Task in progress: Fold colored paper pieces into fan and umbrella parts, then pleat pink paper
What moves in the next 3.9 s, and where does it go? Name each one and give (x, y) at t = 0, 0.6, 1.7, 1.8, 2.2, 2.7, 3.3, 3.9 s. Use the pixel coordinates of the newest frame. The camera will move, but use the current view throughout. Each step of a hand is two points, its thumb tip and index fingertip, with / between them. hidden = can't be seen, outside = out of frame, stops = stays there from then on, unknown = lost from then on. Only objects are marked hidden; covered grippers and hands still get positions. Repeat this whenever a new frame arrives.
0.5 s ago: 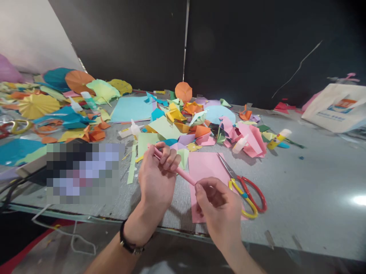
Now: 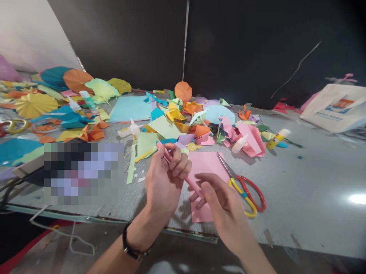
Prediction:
pleated pink paper strip: (183, 174) (194, 171) (206, 180) (211, 184) (212, 185) (212, 181) (214, 180) (213, 185)
left hand: (165, 144)/(175, 151) (197, 169)/(202, 154) (206, 180)/(202, 185) (207, 183)/(200, 186) (210, 183)/(199, 187) (205, 185)/(204, 190) (217, 178)/(212, 187) (221, 188)/(208, 193)
right hand: (201, 184)/(195, 187) (219, 184)/(212, 186) (220, 211)/(225, 218) (217, 219)/(229, 231) (215, 210)/(223, 223) (228, 194)/(219, 200) (226, 186)/(224, 192) (230, 195)/(221, 199)

